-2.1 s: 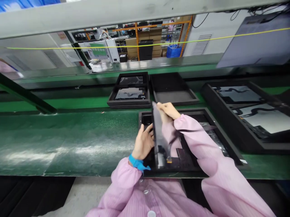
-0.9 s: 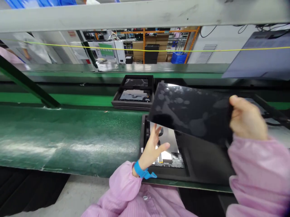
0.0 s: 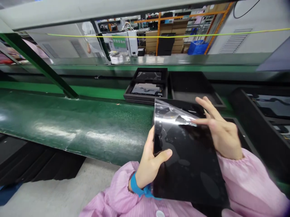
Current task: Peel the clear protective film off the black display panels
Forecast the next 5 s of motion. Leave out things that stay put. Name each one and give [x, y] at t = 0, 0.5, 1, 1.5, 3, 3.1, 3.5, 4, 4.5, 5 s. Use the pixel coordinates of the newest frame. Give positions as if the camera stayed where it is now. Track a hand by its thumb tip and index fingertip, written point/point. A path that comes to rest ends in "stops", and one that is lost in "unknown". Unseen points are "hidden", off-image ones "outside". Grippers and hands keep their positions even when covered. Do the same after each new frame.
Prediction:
black display panel with clear film: [187, 154] [194, 158] [185, 157] [172, 150] [176, 140] [175, 138] [179, 134] [167, 137] [165, 150] [161, 160]
left hand: [172, 148]/[162, 122] [176, 160]/[161, 117] [167, 148]/[157, 118] [149, 148]/[146, 122] unknown

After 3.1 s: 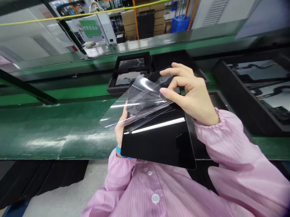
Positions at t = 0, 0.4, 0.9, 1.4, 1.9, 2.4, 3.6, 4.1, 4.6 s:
black display panel with clear film: [158, 122] [160, 118] [150, 124] [151, 137] [151, 146] [156, 143] [156, 143] [136, 140] [142, 145]
left hand: [131, 112]/[131, 101] [122, 109]/[123, 94] [128, 122]/[124, 106] [128, 135]/[121, 125] [132, 141]/[114, 131] [132, 140]/[114, 133] [132, 139]/[117, 130] [116, 124]/[114, 107] [112, 126]/[115, 112]
right hand: [160, 91]/[170, 98] [163, 90]/[172, 97] [168, 115]/[165, 107] [151, 140]/[155, 142] [180, 111]/[186, 107] [198, 83]/[194, 118] [187, 94]/[195, 117] [177, 123]/[178, 131] [179, 148]/[187, 150]

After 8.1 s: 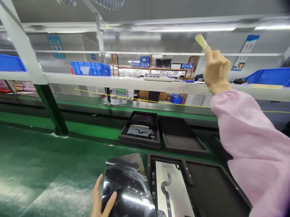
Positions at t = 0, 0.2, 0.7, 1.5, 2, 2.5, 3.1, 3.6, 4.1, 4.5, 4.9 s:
black display panel with clear film: hidden [143, 196] [157, 196] [163, 205] [158, 198] [153, 195] [141, 196] [145, 198] [136, 191] [140, 119] [143, 116]
yellow sheet of red stickers: [202, 42] [176, 90] [153, 205] [164, 205] [160, 209] [156, 209] [144, 206] [148, 210] [135, 199] [121, 145] [126, 151]
right hand: [209, 62]/[205, 51] [177, 106]/[166, 97] outside [157, 200]/[150, 195] [177, 145]/[176, 146] [167, 146]/[171, 149] [169, 150]/[168, 151] [162, 148]/[164, 151] [155, 171]/[148, 190] [144, 121]/[143, 120] [139, 121]/[140, 118]

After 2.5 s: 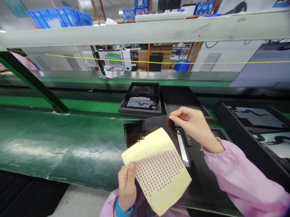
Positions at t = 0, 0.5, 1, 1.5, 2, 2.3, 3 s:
black display panel with clear film: [154, 160] [142, 160] [146, 161] [138, 156] [138, 89] [143, 87] [143, 89]
yellow sheet of red stickers: [156, 171] [146, 167] [150, 170] [138, 161] [121, 117] [128, 122] [128, 122]
left hand: [134, 162]/[141, 170] [123, 157]/[130, 154] [129, 163]/[135, 168] [115, 148]/[122, 147] [107, 121]/[110, 116] [116, 123]/[118, 119] [116, 124]/[119, 119]
right hand: [169, 116]/[174, 119] [171, 120]/[171, 120] [163, 118]/[166, 121] [156, 140]/[149, 154] [143, 91]/[141, 91] [139, 93]/[140, 90] [189, 114]/[188, 117]

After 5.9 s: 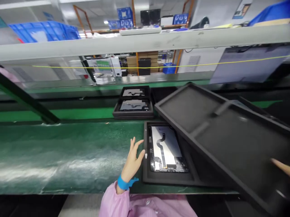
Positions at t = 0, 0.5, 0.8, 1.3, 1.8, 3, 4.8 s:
black display panel with clear film: [165, 149] [165, 149] [165, 149] [165, 151] [164, 151] [170, 148] [150, 168]
left hand: [145, 152]/[143, 142] [115, 162]/[115, 154] [115, 162]/[115, 155] [131, 158]/[132, 150] [138, 159]/[139, 150] [154, 149]/[143, 129] [131, 164]/[127, 143]

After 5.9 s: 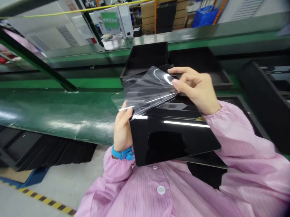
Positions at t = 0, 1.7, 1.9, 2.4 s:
black display panel with clear film: [170, 121] [240, 133] [223, 126] [226, 122]
right hand: [172, 83]/[178, 92] [255, 121]/[257, 122] [222, 109]/[222, 106] [173, 105]/[177, 106]

